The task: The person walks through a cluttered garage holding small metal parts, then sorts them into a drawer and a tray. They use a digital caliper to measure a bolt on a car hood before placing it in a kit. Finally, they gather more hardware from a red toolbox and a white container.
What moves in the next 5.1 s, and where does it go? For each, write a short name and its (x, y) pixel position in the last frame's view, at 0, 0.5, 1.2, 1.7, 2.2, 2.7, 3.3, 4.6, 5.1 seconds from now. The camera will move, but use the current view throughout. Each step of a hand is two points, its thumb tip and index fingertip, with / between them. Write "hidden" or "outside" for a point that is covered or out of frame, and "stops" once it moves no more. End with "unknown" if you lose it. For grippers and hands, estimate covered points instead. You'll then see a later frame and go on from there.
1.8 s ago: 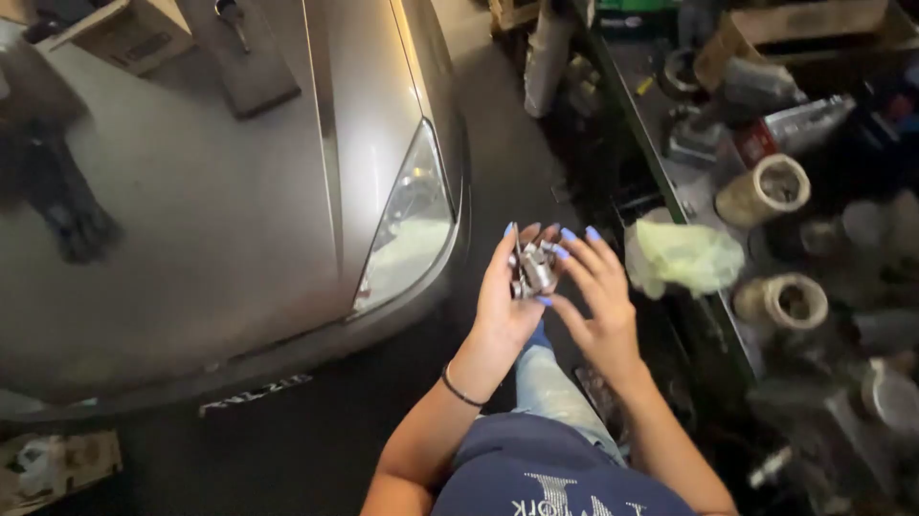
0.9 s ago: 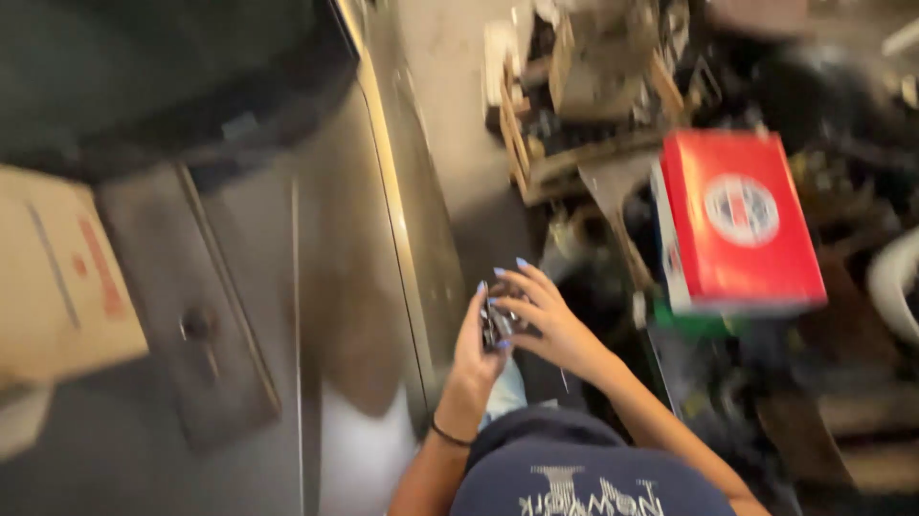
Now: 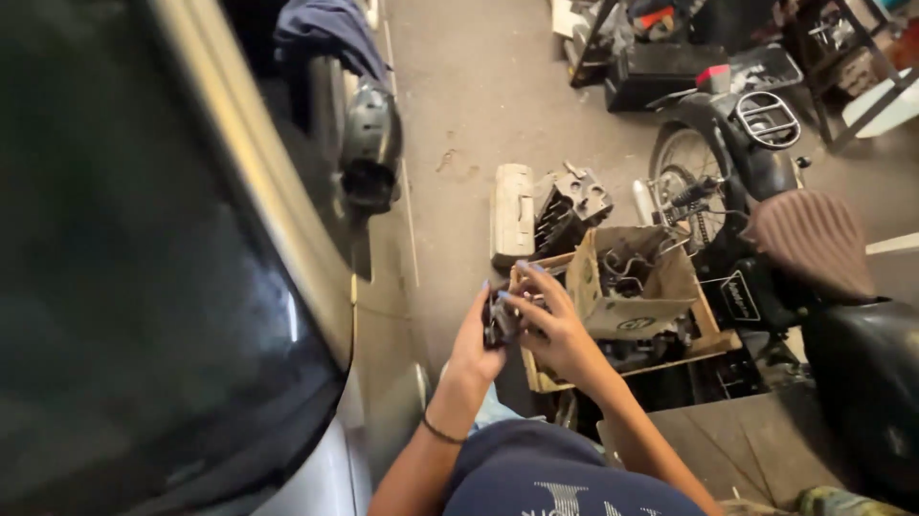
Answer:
handful of metal sockets: (500, 318) (556, 65) outside outside outside outside outside outside outside
thin metal rod: hidden (545, 61) outside outside outside outside outside outside outside
left hand: (491, 278)/(510, 284) (552, 37)/(564, 42) outside outside outside outside outside outside outside
right hand: (516, 332)/(504, 298) (579, 93)/(596, 59) outside outside outside outside outside outside outside

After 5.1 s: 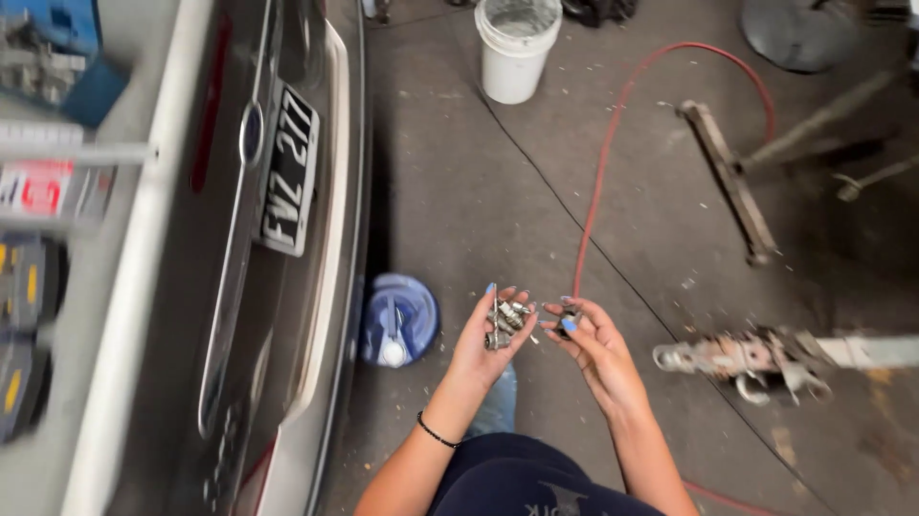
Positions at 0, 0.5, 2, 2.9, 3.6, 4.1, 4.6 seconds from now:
handful of metal sockets: (507, 320) (473, 40) outside outside outside outside outside
large chrome socket: (569, 320) (514, 38) outside hidden hidden hidden hidden
thin metal rod: (495, 315) (461, 39) outside outside outside outside outside
left hand: (491, 290)/(510, 291) (454, 12)/(472, 16) outside outside outside outside outside
right hand: (567, 324)/(565, 300) (515, 31)/(508, 25) outside outside outside outside outside

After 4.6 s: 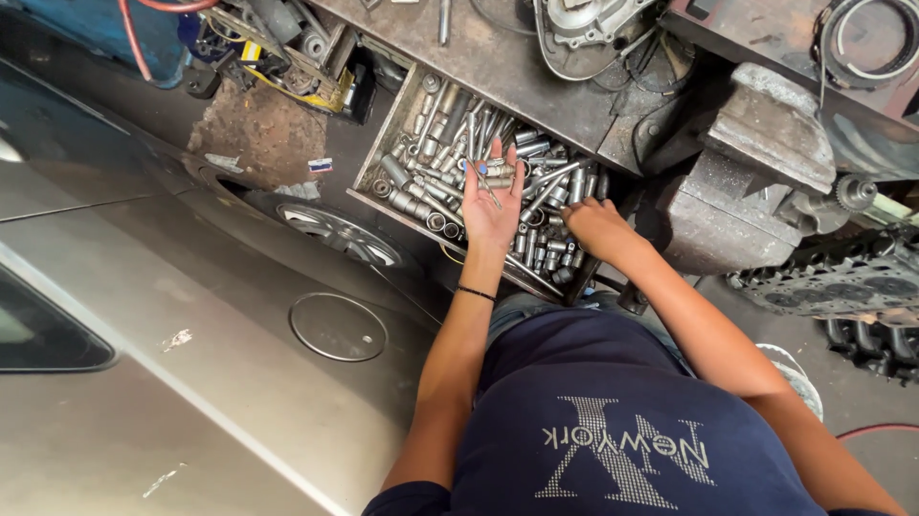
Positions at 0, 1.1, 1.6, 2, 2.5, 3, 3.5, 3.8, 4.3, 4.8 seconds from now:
handful of metal sockets: (497, 173) (512, 176) (503, 176) (528, 196) (686, 217) outside outside outside outside outside
thin metal rod: (485, 188) (502, 195) (491, 194) (511, 205) (663, 215) outside outside outside outside outside
left hand: (465, 163)/(482, 171) (485, 160)/(520, 144) (476, 164)/(489, 178) (509, 167)/(516, 188) (676, 170)/(676, 200) outside outside outside outside outside
right hand: (580, 232)/(567, 217) (524, 195)/(518, 180) (558, 232)/(561, 214) (552, 186)/(547, 158) (774, 231)/(777, 200) outside outside outside outside outside

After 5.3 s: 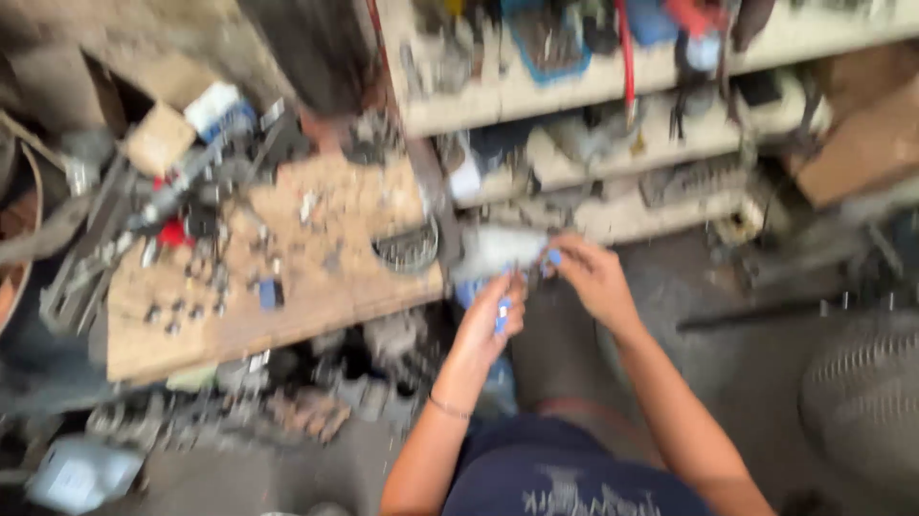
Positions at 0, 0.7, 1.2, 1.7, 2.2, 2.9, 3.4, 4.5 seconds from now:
small socket bit: (546, 261) outside (615, 34) (576, 54) (578, 59) (585, 56) (587, 62) outside
thin metal rod: (511, 287) (526, 81) (529, 89) (545, 76) (548, 78) (556, 73) (563, 62) outside
left hand: (510, 273)/(522, 282) (525, 82)/(535, 95) (541, 77)/(540, 82) (559, 72)/(558, 68) (561, 72)/(560, 69) (568, 65)/(566, 65) (574, 57)/(574, 56) outside
right hand: (551, 258)/(547, 246) outside (615, 30)/(608, 21) (576, 59)/(572, 54) (577, 66)/(575, 61) (585, 58)/(581, 55) (590, 67)/(585, 60) outside

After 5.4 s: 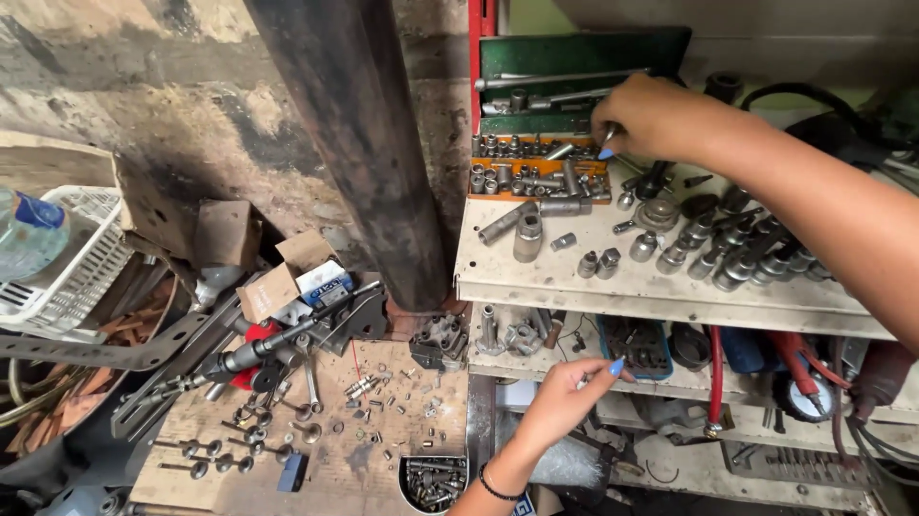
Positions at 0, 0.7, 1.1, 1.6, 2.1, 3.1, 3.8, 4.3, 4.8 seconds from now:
handful of metal sockets: hidden hidden hidden (565, 397) (500, 444) hidden hidden hidden hidden
small socket bit: (609, 136) (591, 159) (589, 173) hidden hidden hidden hidden hidden hidden
thin metal rod: (600, 371) (613, 394) (617, 394) (582, 368) (493, 424) outside outside hidden hidden
left hand: (616, 366)/(633, 379) (630, 389)/(641, 407) (631, 390)/(645, 407) (588, 359)/(615, 370) (487, 402)/(505, 386) outside outside unknown
right hand: (609, 151)/(605, 147) (604, 162)/(585, 162) (610, 165)/(595, 180) (637, 184)/(629, 165) (510, 416)/(478, 423) outside outside unknown

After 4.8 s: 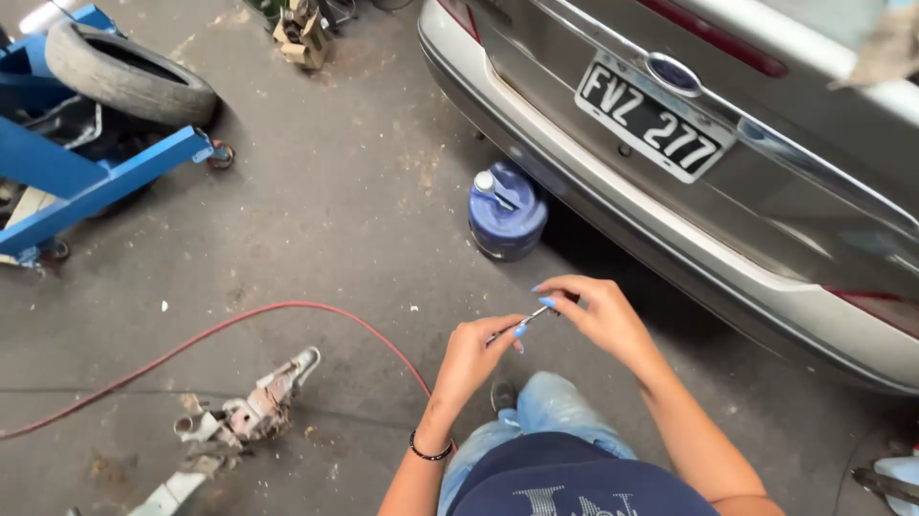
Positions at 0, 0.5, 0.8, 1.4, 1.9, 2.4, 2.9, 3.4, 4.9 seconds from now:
thin metal rod: (523, 321) (473, 67) outside outside outside outside outside outside outside
left hand: (519, 330)/(527, 317) (451, 77)/(461, 87) outside outside outside outside outside outside outside
right hand: (550, 302)/(540, 288) outside outside outside outside outside outside outside outside

